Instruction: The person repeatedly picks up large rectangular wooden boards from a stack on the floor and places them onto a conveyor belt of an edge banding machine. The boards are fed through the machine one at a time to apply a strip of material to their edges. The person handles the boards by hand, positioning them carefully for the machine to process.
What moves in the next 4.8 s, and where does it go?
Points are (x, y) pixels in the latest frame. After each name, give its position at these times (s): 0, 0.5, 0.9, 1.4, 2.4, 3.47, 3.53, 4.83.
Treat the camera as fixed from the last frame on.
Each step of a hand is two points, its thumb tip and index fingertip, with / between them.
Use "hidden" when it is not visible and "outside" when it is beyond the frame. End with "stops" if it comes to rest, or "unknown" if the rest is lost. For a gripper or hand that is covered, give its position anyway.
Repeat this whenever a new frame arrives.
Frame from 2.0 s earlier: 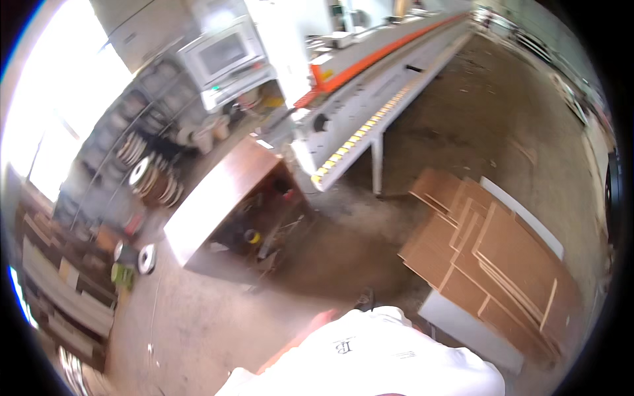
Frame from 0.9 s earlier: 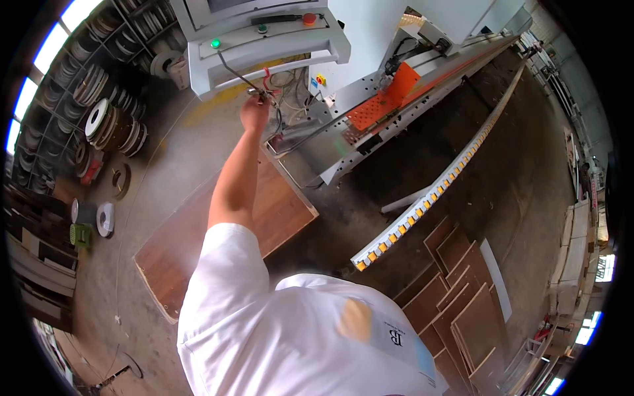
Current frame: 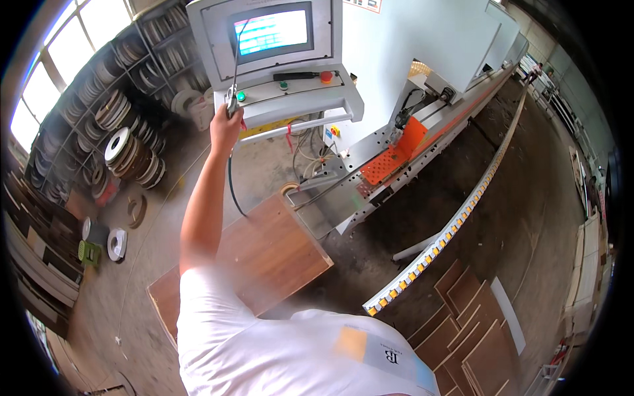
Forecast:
metal air blow gun with hose: (231, 102) (369, 303) (390, 352) (411, 379) (476, 326) (452, 386) (456, 393) (403, 345)
left hand: (243, 110)/(238, 116) (326, 294)/(320, 281) (362, 342)/(352, 342) (394, 365)/(388, 367) (461, 322)/(458, 325) (441, 385)/(439, 381) (446, 390)/(444, 386) (390, 340)/(383, 338)
right hand: (401, 337)/(394, 342) (426, 349)/(420, 346) outside outside outside outside outside outside

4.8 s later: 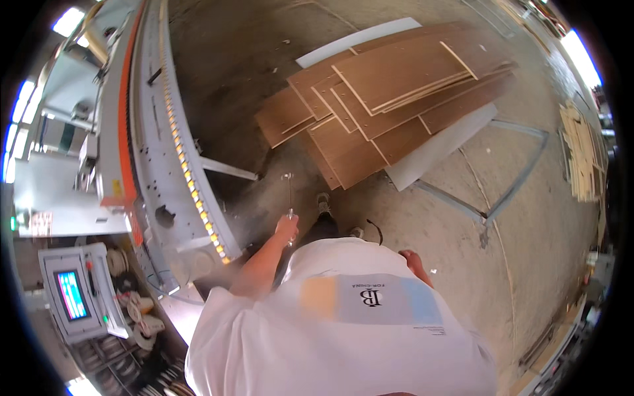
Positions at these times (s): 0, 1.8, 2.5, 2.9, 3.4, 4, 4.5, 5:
metal air blow gun with hose: (290, 218) (131, 297) stops
short brown board with white label: (477, 53) (477, 53) (477, 53) (477, 53) (477, 53) (444, 81) (426, 74) (364, 109)
long wide brown grooved board: (404, 72) (404, 72) (404, 72) (407, 77) (379, 91) (372, 95) (415, 91) (415, 91)
left hand: (299, 219)/(297, 226) (171, 225)/(173, 222) (355, 111)/(352, 118) (363, 103)/(360, 109) (311, 144)/(307, 149) (312, 177)/(308, 175) (365, 109)/(365, 115) (287, 148)/(294, 154)
right hand: (399, 256)/(398, 253) (360, 220)/(361, 224) (404, 238)/(400, 244) (407, 238)/(403, 244) (402, 193)/(401, 201) (444, 112)/(440, 122) (407, 112)/(403, 119) (430, 140)/(420, 144)

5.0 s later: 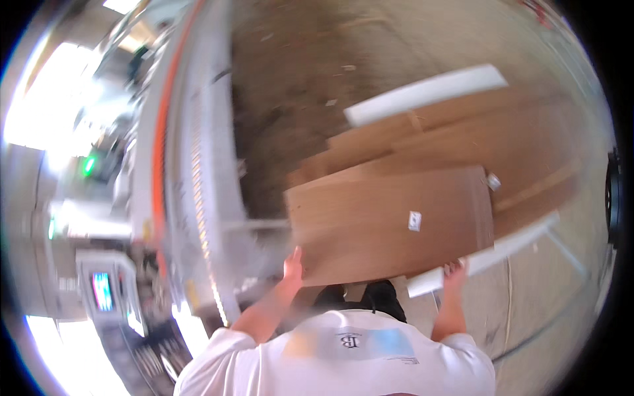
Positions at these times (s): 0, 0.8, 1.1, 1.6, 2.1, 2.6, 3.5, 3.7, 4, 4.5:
short brown board with white label: (391, 226) (174, 292) (151, 300) (150, 302) (156, 273) (214, 52) stops
long wide brown grooved board: (485, 148) (485, 148) (485, 148) (485, 148) (485, 148) (485, 148) (400, 214) (352, 222) (325, 241) (321, 247)
left hand: (297, 248)/(305, 252) (203, 288)/(212, 293) (191, 294)/(185, 296) (209, 297)/(209, 300) (203, 271)/(202, 274) (272, 256)/(276, 253) (264, 249)/(270, 254) (226, 265)/(233, 269) (194, 282)/(199, 288) (222, 292)/(211, 289)
right hand: (464, 260)/(454, 258) (394, 258)/(390, 254) (337, 275)/(339, 275) (294, 295)/(305, 298) (279, 257)/(288, 260) (340, 285)/(348, 291) (398, 308)/(398, 307) (396, 294)/(400, 292) (407, 277)/(406, 278) (431, 257)/(430, 260)

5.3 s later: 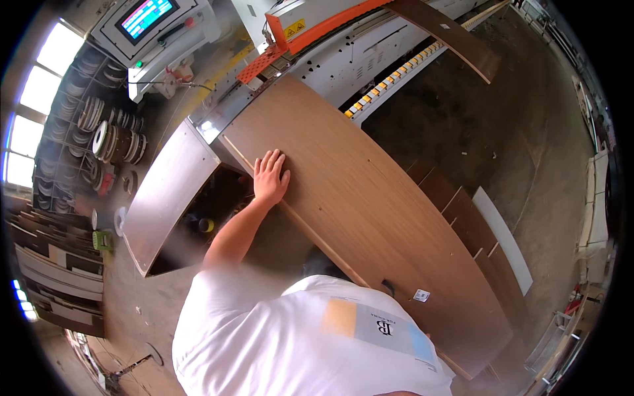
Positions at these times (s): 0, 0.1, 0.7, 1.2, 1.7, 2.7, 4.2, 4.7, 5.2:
long wide brown grooved board: (371, 223) (369, 216) (358, 191) (355, 182) (387, 160) (516, 74) stops
long wide brown grooved board: (505, 314) (505, 314) (505, 314) (505, 314) (505, 314) (505, 314) (445, 274) (388, 233) (379, 225)
left hand: (287, 171)/(282, 154) (282, 163)/(277, 147) (263, 136)/(255, 123) (267, 133)/(258, 119) (294, 106)/(286, 93) (428, 276)/(425, 276) (351, 186)/(350, 185) (243, 129)/(236, 123) (281, 178)/(270, 160)
right hand: (435, 326)/(429, 318) (436, 325)/(429, 317) (440, 310)/(430, 302) (444, 297)/(433, 292) (456, 277)/(445, 270) (327, 348)/(323, 344) (408, 326)/(404, 323) (393, 290)/(385, 284) (421, 314)/(410, 306)

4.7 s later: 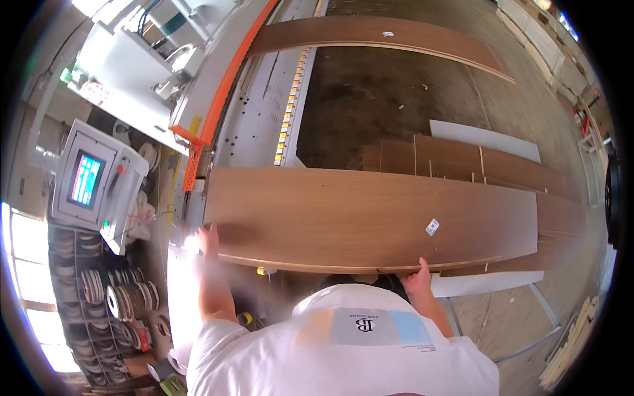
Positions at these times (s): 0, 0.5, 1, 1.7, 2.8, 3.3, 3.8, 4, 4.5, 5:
long wide brown grooved board: (371, 220) (363, 219) (358, 221) (341, 204) (342, 152) (385, 26) stops
long narrow brown board: (535, 178) (535, 178) (535, 178) (535, 178) (535, 178) (535, 178) (535, 178) (535, 178) (555, 184) (557, 199)
support rail with yellow rollers: (290, 109) (290, 109) (290, 109) (290, 109) (290, 109) (275, 175) (303, 139) (313, 128) (320, 106) (334, 104)
left hand: (216, 225)/(207, 224) (267, 242)/(250, 235) (263, 238)/(248, 231) (233, 221)/(221, 215) (246, 180)/(235, 173) (260, 235)/(267, 245) (276, 236)/(283, 245) (283, 243)/(287, 249) (290, 236)/(284, 239) (387, 227)/(383, 229)
right hand: (424, 257)/(415, 258) (466, 255)/(453, 258) (480, 251)/(470, 254) (467, 238)/(458, 244) (453, 196)/(451, 202) (416, 278)/(418, 278) (442, 278)/(440, 282) (459, 256)/(455, 260) (485, 229)/(478, 231) (467, 242)/(459, 243)

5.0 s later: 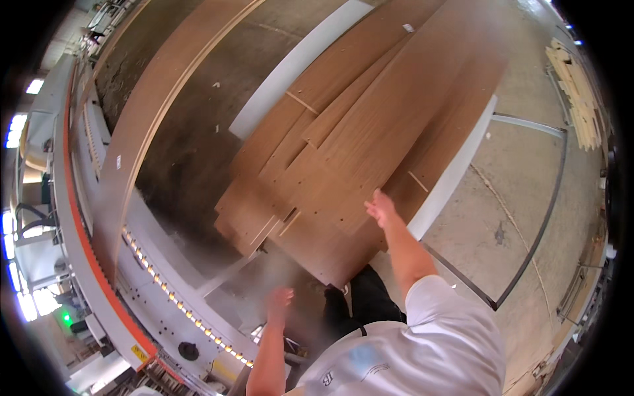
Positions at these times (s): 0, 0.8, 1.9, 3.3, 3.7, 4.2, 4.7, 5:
long narrow brown board: (406, 114) (359, 202) (250, 336) (253, 319) (216, 348) (209, 352) (191, 331) (173, 312)
left hand: (284, 289)/(286, 286) (283, 281)/(285, 279) (202, 362)/(192, 359) (228, 360)/(218, 363) (210, 368)/(219, 377) (204, 371)/(216, 377) (191, 360)/(202, 365) (178, 345)/(189, 350)
right hand: (377, 189)/(373, 194) (385, 246)/(382, 245) (332, 263)/(339, 266) (389, 197)/(387, 205) (331, 257)/(332, 265) (302, 274)/(308, 278) (274, 248)/(284, 249) (245, 233)/(252, 233)

